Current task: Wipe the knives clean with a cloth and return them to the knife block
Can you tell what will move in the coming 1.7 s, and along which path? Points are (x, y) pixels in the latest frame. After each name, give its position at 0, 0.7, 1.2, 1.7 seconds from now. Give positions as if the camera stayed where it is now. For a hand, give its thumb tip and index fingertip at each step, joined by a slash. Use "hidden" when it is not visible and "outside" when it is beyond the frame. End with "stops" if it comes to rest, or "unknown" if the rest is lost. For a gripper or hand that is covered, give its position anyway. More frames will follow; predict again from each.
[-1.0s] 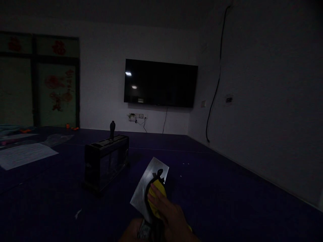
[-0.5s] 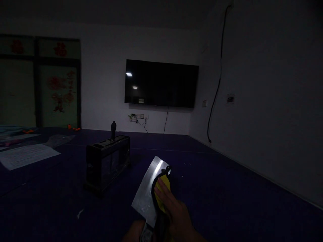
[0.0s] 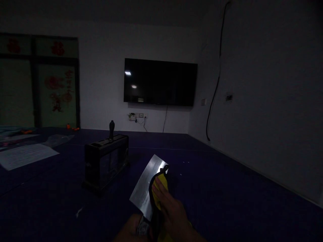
left hand: outside/(149, 231) (150, 239)/(148, 223) unknown
right hand: (163, 207)/(152, 188) (160, 211)/(148, 191) (167, 206)/(156, 182) (158, 214)/(145, 196)

